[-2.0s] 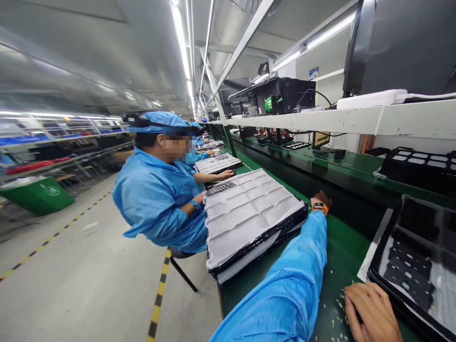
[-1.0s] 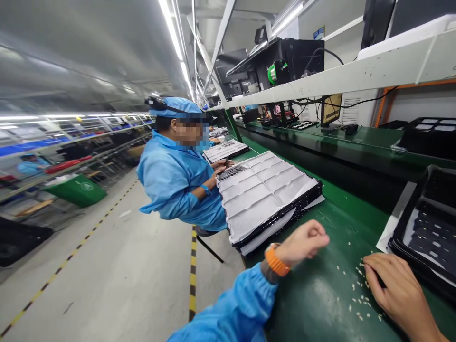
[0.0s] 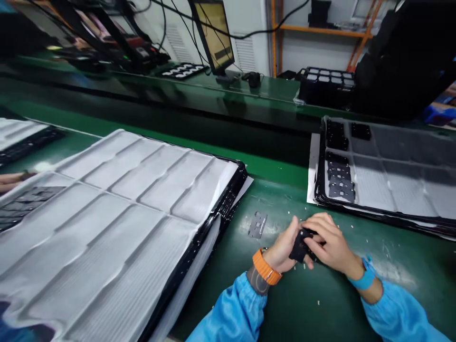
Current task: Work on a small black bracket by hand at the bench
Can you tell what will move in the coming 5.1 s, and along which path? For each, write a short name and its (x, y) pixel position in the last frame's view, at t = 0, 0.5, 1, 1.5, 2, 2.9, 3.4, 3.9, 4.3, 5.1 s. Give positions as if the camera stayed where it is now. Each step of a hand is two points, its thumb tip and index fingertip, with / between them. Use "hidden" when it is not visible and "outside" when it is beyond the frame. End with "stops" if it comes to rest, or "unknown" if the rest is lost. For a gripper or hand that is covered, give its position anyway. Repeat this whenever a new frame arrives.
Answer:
small black bracket: (302, 245) (311, 244) (306, 240) (306, 242) (308, 248) (306, 247) (304, 247) (312, 241) (305, 243) (315, 238)
left hand: (295, 216)/(320, 227) (322, 242)/(319, 246) (318, 241)/(316, 245) (316, 247)/(314, 255) (319, 252)/(320, 251) (307, 252)/(312, 247) (310, 252)/(311, 251) (316, 243)/(313, 246) (312, 245)/(313, 249) (317, 243)/(316, 243)
right hand: (308, 237)/(302, 230) (328, 248)/(328, 240) (321, 254)/(315, 247) (317, 256)/(312, 256) (320, 266)/(315, 254) (313, 264)/(303, 258) (314, 264)/(306, 259) (327, 252)/(324, 246) (316, 259)/(306, 247) (331, 245)/(329, 235)

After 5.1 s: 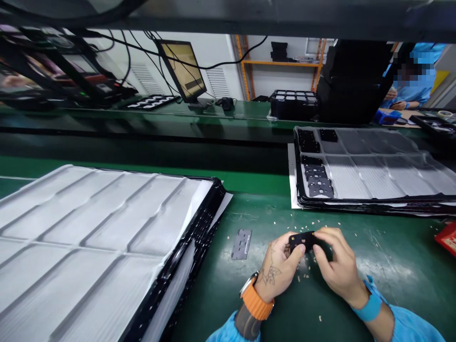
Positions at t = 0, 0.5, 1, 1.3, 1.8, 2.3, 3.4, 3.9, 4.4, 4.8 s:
small black bracket: (303, 241) (310, 231) (306, 240) (301, 242) (297, 243) (299, 241) (302, 243) (295, 241) stops
left hand: (306, 245)/(305, 246) (295, 243)/(302, 237) (298, 241)/(296, 227) (300, 242)/(295, 235) (299, 239)/(298, 233) (299, 242)/(299, 237) (294, 237)/(298, 243) (296, 238)/(290, 231) (297, 244)/(297, 247) (298, 245)/(295, 255)
right hand: (319, 245)/(316, 234) (322, 233)/(320, 233) (316, 237)/(314, 239) (312, 235)/(308, 236) (307, 232)/(303, 237) (308, 232)/(304, 238) (310, 236)/(307, 241) (306, 239)/(304, 235) (308, 251)/(307, 259) (308, 254)/(310, 260)

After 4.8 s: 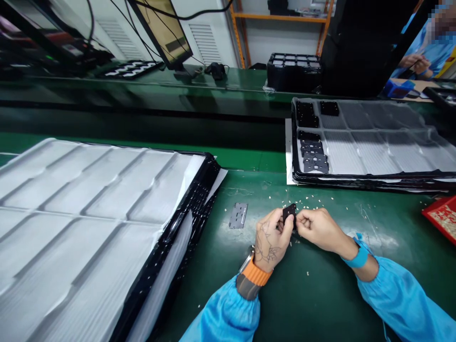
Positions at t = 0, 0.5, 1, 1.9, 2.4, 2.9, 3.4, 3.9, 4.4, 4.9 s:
small black bracket: (289, 214) (288, 214) (292, 222) (291, 213) (334, 108) (331, 113) stops
small black bracket: (238, 215) (238, 215) (238, 215) (238, 215) (238, 215) (255, 217) (276, 220) (302, 236) (295, 225) (290, 229)
left hand: (290, 216)/(288, 225) (290, 216)/(288, 222) (295, 221)/(299, 220) (297, 216)/(293, 223) (285, 211)/(291, 222) (259, 203)/(253, 199) (282, 208)/(280, 208) (295, 224)/(305, 227) (298, 228)/(295, 218) (295, 231)/(298, 220)
right hand: (300, 224)/(301, 230) (299, 223)/(301, 230) (303, 215)/(298, 216) (300, 219)/(290, 213) (340, 101)/(342, 105) (333, 109)/(333, 111) (306, 237)/(304, 224) (313, 235)/(304, 233) (316, 233)/(312, 226) (307, 237)/(299, 232)

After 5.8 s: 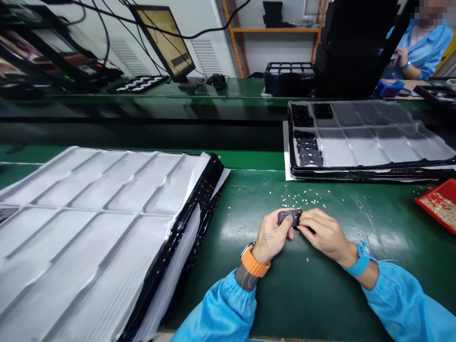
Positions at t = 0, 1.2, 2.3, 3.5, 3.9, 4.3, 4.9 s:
left hand: (293, 216)/(297, 212) (292, 226)/(299, 227) (298, 217)/(296, 211) (292, 211)/(295, 211) (290, 213)/(294, 213) (290, 214)/(287, 205) (293, 223)/(295, 210)
right hand: (301, 228)/(298, 227) (298, 235)/(286, 231) (302, 218)/(299, 212) (305, 213)/(301, 218) (303, 214)/(302, 220) (300, 219)/(296, 218) (305, 231)/(305, 235)

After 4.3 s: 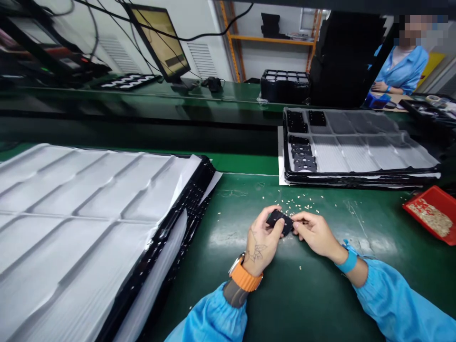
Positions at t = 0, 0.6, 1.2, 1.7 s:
small black bracket: (281, 222) (286, 227) (290, 231) (296, 219)
left hand: (284, 219)/(280, 209) (286, 228)/(289, 215) (291, 234)/(295, 222) (291, 228)/(287, 207)
right hand: (293, 224)/(289, 223) (298, 237)/(298, 240) (297, 226)/(295, 231) (307, 213)/(307, 218)

